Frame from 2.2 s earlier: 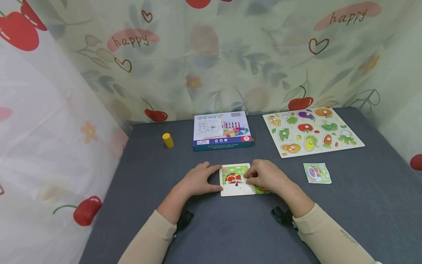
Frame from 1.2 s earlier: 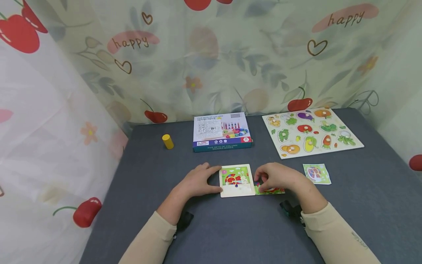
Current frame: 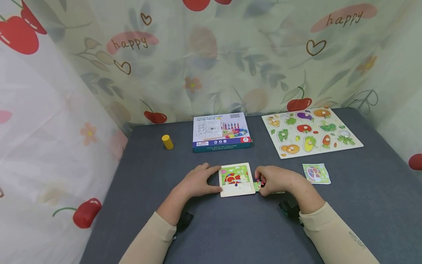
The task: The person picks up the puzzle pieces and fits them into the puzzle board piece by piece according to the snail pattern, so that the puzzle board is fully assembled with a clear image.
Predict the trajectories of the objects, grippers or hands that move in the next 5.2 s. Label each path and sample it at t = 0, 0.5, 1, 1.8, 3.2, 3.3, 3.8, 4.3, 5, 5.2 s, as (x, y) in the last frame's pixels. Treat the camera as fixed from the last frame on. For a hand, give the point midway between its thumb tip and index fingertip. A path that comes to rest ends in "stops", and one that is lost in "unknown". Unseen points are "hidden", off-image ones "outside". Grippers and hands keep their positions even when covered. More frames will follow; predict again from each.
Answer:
green corner puzzle piece: (259, 186) (260, 181) (257, 171) (246, 169) (227, 187) stops
right hand: (258, 185) (259, 180) (255, 170) (243, 168) (226, 186) stops

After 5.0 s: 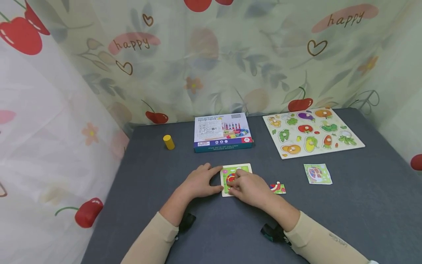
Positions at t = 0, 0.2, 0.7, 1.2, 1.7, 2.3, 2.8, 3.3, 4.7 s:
right hand: (227, 188) (228, 187) (233, 180) (241, 172) (251, 166) (270, 174) (270, 188) (269, 188) (275, 186)

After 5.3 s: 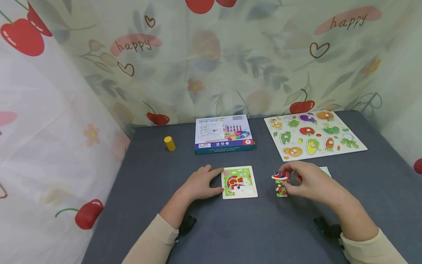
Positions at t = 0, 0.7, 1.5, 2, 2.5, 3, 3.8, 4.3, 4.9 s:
red and purple snail shell puzzle piece: (281, 177) (274, 167) (245, 179) (241, 184) (239, 188) stops
right hand: (279, 179) (274, 170) (246, 181) (241, 183) (241, 187) (239, 188) (238, 191) (239, 188) (247, 178)

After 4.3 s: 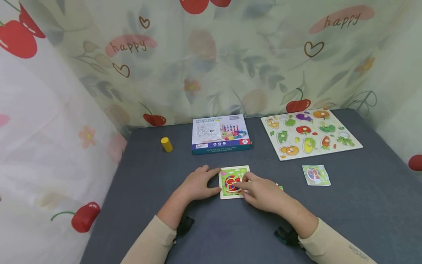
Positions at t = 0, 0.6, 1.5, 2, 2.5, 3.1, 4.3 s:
green and red snail head puzzle piece: (280, 188) (280, 188) (280, 188) (280, 188) (278, 190) (272, 185) (264, 175)
right hand: (237, 188) (245, 178) (262, 173) (269, 180) (272, 187) (269, 182) (262, 175)

